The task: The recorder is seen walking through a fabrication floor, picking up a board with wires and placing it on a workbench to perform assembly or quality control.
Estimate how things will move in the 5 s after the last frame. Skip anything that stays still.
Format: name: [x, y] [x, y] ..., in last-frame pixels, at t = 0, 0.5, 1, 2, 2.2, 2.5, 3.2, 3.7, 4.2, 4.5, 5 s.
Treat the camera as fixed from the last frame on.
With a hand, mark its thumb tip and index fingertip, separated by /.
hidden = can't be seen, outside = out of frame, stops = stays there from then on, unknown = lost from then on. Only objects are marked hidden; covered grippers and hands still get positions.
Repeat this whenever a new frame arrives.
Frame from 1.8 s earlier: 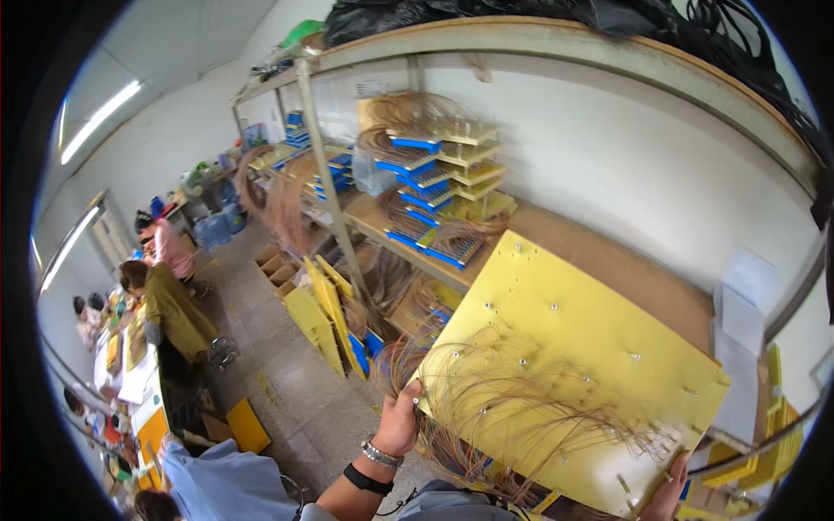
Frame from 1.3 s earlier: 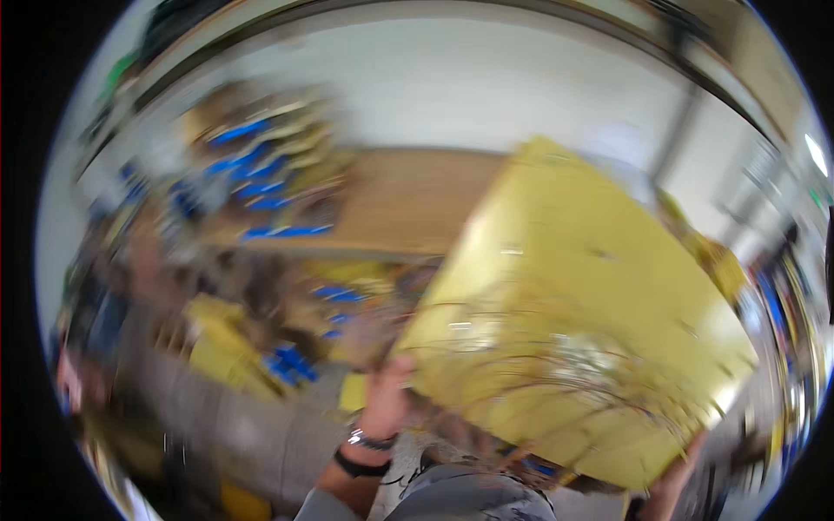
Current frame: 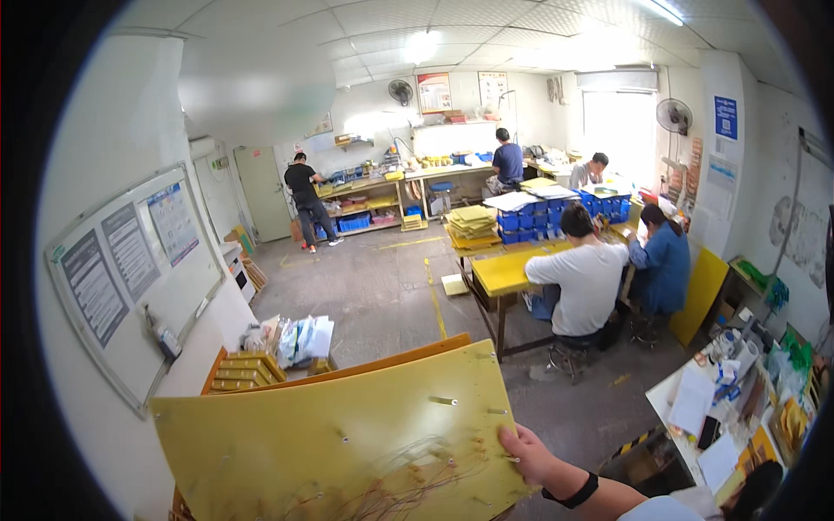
yellow pegged board with wires: [345, 443] [364, 291] [357, 232] [361, 187] [363, 187] [376, 179] [388, 176] stops
orange pegged board with wires: [358, 366] [391, 214] [375, 183] [372, 161] [376, 159] hidden hidden hidden hidden hidden hidden
right hand: [501, 432]/[482, 430] [455, 286]/[445, 293] [410, 227]/[406, 235] [390, 186]/[388, 191] [392, 184]/[391, 190] [402, 180]/[401, 185] [408, 174]/[408, 179] stops

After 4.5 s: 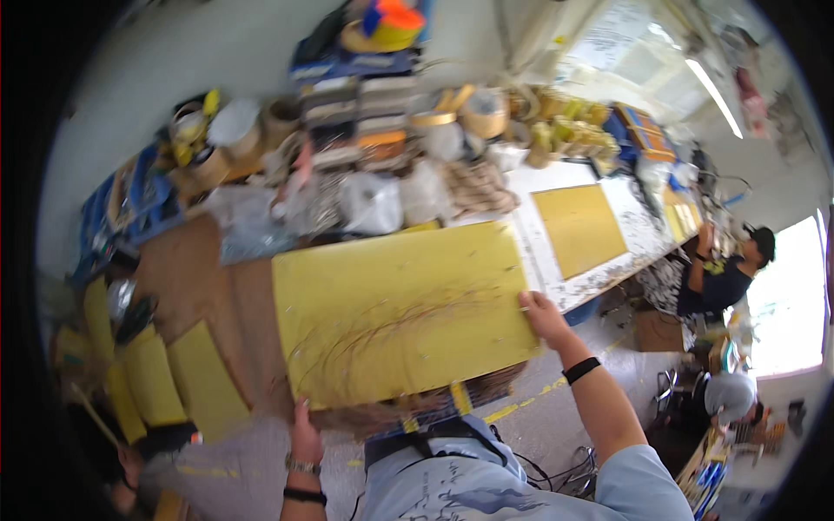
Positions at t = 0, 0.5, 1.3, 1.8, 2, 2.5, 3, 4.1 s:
yellow pegged board with wires: [407, 315] [405, 305] [402, 299] [406, 300] [413, 303] [444, 291] [471, 277] [563, 299]
left hand: [301, 403]/[309, 389] [332, 457]/[349, 462] [359, 426]/[383, 416] [341, 420]/[356, 406] [348, 428]/[358, 418] [387, 432]/[397, 413] [416, 391]/[426, 370] [570, 421]/[570, 375]
right hand: [521, 294]/[518, 300] [520, 312]/[521, 307] [521, 294]/[505, 303] [537, 285]/[519, 294] [547, 290]/[528, 294] [580, 309]/[559, 309] [588, 320]/[569, 318] [629, 338]/[619, 345]

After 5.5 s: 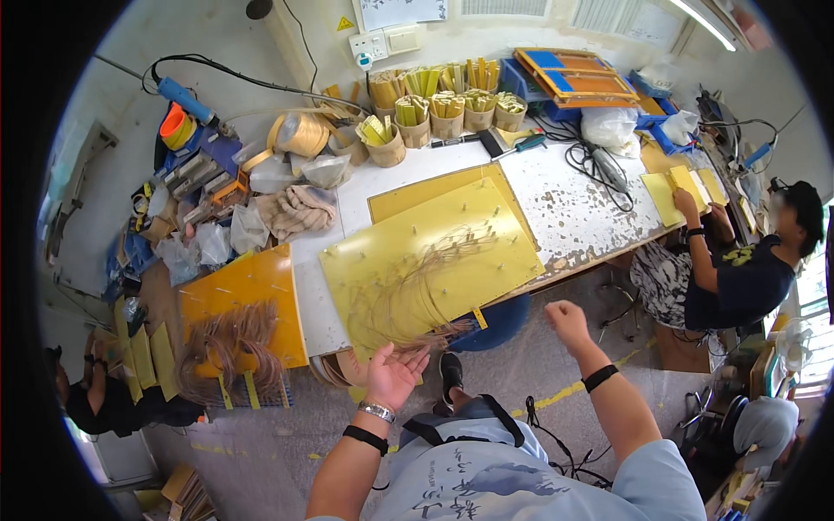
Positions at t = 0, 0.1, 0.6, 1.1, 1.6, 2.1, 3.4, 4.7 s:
left hand: [391, 344]/[412, 337] [392, 346]/[412, 339] [397, 330]/[415, 318] [436, 329]/[434, 317] [468, 326]/[460, 327] [458, 332]/[456, 339] [459, 348]/[445, 347] [454, 328]/[441, 328]
right hand: [550, 305]/[548, 313] [539, 321]/[539, 327] [454, 352]/[464, 314] [444, 311]/[443, 312] [467, 310]/[466, 305] [511, 174]/[510, 168] [459, 170]/[459, 169] [464, 329]/[453, 323]

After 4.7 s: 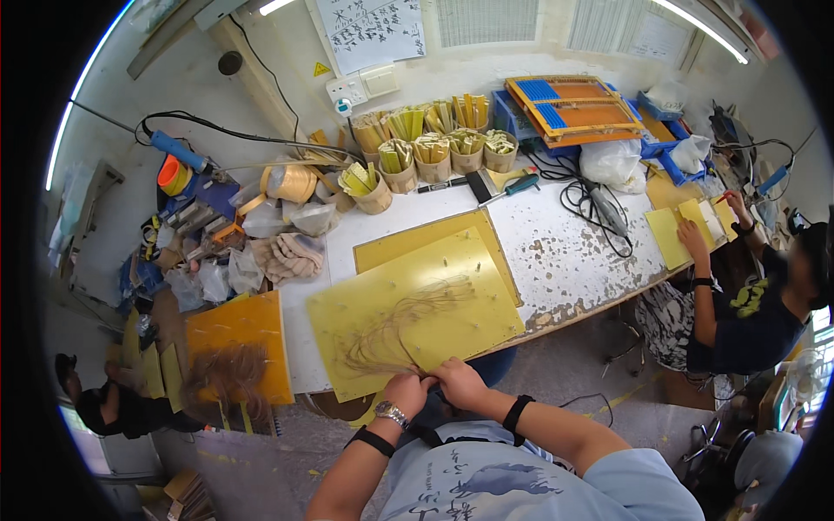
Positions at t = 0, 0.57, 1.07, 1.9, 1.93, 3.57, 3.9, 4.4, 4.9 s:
left hand: [432, 379]/[422, 377] [431, 373]/[421, 387] [434, 372]/[424, 387] [435, 374]/[424, 387] [435, 373]/[425, 387] [423, 374]/[418, 386] [425, 371]/[422, 385] [420, 376]/[420, 383] [437, 380]/[439, 376]
right hand: [442, 381]/[431, 375] [438, 397]/[436, 391] [438, 390]/[442, 387] [437, 388]/[442, 387] [438, 388]/[442, 387] [425, 390]/[442, 391] [428, 377]/[442, 381] [448, 371]/[455, 374] [458, 369]/[464, 371]

